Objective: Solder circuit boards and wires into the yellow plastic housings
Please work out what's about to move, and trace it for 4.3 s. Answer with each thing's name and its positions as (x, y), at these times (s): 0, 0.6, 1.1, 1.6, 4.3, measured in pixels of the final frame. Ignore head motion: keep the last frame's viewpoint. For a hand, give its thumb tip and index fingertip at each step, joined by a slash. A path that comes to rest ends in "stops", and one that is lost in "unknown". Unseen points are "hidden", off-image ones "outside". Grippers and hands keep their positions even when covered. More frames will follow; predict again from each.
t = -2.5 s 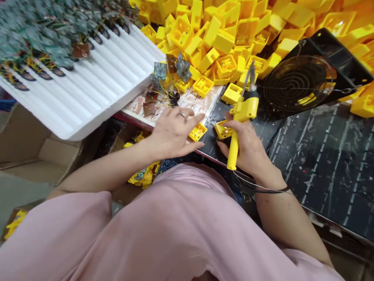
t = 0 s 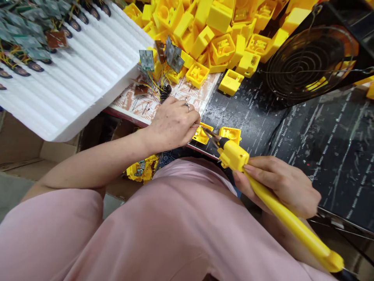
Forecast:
yellow soldering gun: (235, 156) (239, 158) (253, 160) (250, 150) hidden
left hand: (196, 121)/(192, 123) (194, 123)/(192, 125) (195, 122)/(191, 124) (196, 123)/(193, 124) (151, 69)/(153, 77)
right hand: (236, 169)/(243, 174) (239, 169)/(249, 167) (249, 170)/(253, 176) (242, 163)/(269, 147) unknown

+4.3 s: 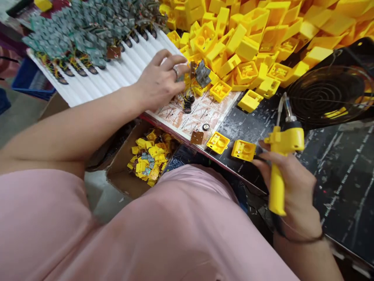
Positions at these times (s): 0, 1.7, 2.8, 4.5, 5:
yellow soldering gun: hidden (262, 169) hidden (277, 162) (276, 133)
circuit board with wires and speaker: (180, 76) hidden hidden hidden (208, 124)
left hand: (181, 83)/(180, 89) (215, 133)/(211, 134) (218, 125)/(217, 128) (221, 126)/(215, 128) (194, 113)/(200, 108)

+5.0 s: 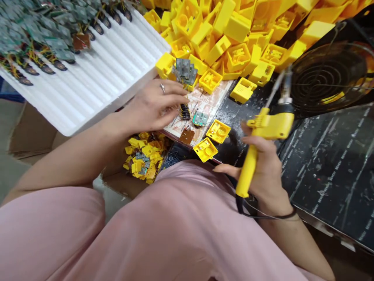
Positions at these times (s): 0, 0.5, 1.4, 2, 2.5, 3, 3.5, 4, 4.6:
yellow soldering gun: (272, 126) (247, 122) (269, 58) (289, 120) (281, 134) (259, 126) (247, 110) (262, 119) (280, 133)
yellow plastic housing: (205, 150) (220, 151) hidden hidden hidden hidden hidden hidden hidden
yellow plastic housing: (218, 131) (227, 139) hidden hidden hidden hidden hidden hidden hidden
yellow plastic housing: (210, 80) (210, 80) (212, 81) (214, 137) (221, 134) (218, 133) stops
yellow plastic housing: (243, 91) (243, 91) (241, 91) (246, 141) (248, 148) (235, 148) (236, 147) (237, 145) (251, 156)
circuit board with wires and speaker: (187, 137) (202, 142) hidden hidden hidden hidden hidden hidden hidden
circuit board with wires and speaker: (200, 119) (216, 119) hidden hidden hidden hidden hidden hidden hidden
bunch of wired circuit boards: (185, 71) (185, 71) (185, 71) (185, 71) (185, 71) (184, 72) (185, 75) (185, 80) (188, 71)
circuit board with wires and speaker: hidden hidden hidden hidden hidden hidden hidden (213, 64) (205, 137)
left hand: (183, 109)/(190, 103) (171, 101)/(177, 97) (203, 107)/(205, 95) (209, 146)/(223, 124) (222, 146)/(226, 121) (174, 70)/(174, 57) unknown
right hand: (213, 164)/(232, 140) (214, 154)/(222, 136) (233, 98)/(242, 77) (249, 139)/(256, 128) (239, 153)/(251, 136) (232, 154)/(240, 134) (216, 141)/(224, 122) (221, 147)/(233, 127) (234, 160)/(253, 138)

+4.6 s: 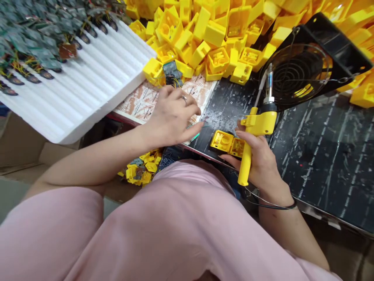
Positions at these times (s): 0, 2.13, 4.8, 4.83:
yellow soldering gun: (259, 124) (253, 160) (267, 125) (265, 123)
left hand: (202, 121)/(196, 114) (200, 131)/(198, 132) (200, 134)/(197, 136) (200, 134)/(197, 135)
right hand: (224, 154)/(237, 131) (253, 173)/(262, 177) (239, 152)/(243, 142) (235, 151)/(240, 140)

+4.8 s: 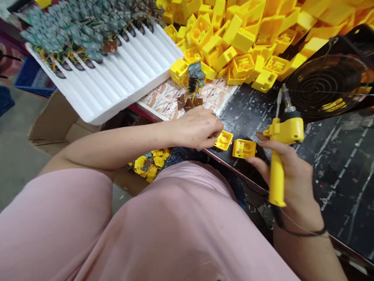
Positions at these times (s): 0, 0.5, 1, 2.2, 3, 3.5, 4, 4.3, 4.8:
yellow soldering gun: (285, 132) (277, 99) (259, 107) (278, 105) (305, 82) (296, 132) (287, 172) (262, 163) (280, 166)
yellow plastic housing: (244, 149) (241, 123) (233, 127) (235, 130) stops
circuit board with wires and speaker: hidden (198, 103) (200, 1) (239, 117) (225, 123) hidden hidden hidden hidden
left hand: (214, 135)/(210, 136) (191, 100)/(192, 101) outside/(214, 31) (237, 111)/(239, 114) (234, 113)/(229, 118) (218, 124)/(219, 128) (221, 126)/(217, 127) (221, 128)/(218, 128) (222, 131)/(218, 130)
right hand: (247, 158)/(255, 146) (235, 131)/(249, 114) (228, 134)/(236, 117) (241, 127)/(250, 115) (245, 118)/(261, 100) (253, 152)/(263, 141) (283, 185)/(315, 169) (256, 174)/(268, 180) (265, 178)/(276, 182)

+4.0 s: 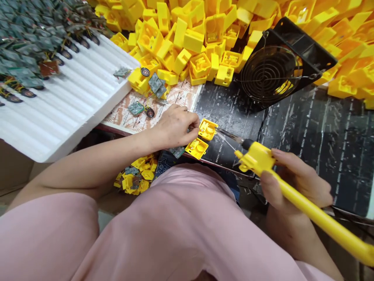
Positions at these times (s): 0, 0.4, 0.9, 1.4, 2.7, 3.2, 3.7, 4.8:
yellow soldering gun: (258, 158) (236, 156) (251, 155) (253, 149) (259, 145) (263, 142) (268, 147) (273, 134)
yellow plastic housing: (197, 148) (197, 148) (197, 148) (197, 148) (197, 148) (197, 148) (179, 158) (203, 127)
yellow plastic housing: (207, 130) (207, 130) (207, 130) (207, 130) (207, 130) (207, 130) (189, 139) (226, 124)
left hand: (195, 128)/(193, 129) (196, 130)/(194, 129) (197, 132)/(194, 131) (196, 124)/(195, 126) (200, 123)/(198, 124) (199, 120)/(198, 121) (178, 166)/(194, 151) (201, 128)/(218, 109)
right hand: (258, 171)/(277, 152) (234, 167)/(244, 171) (242, 169)/(250, 171) (247, 160)/(267, 143) (251, 155)/(263, 158) (257, 151)/(287, 138) (264, 152)/(289, 142) (251, 155)/(271, 131)

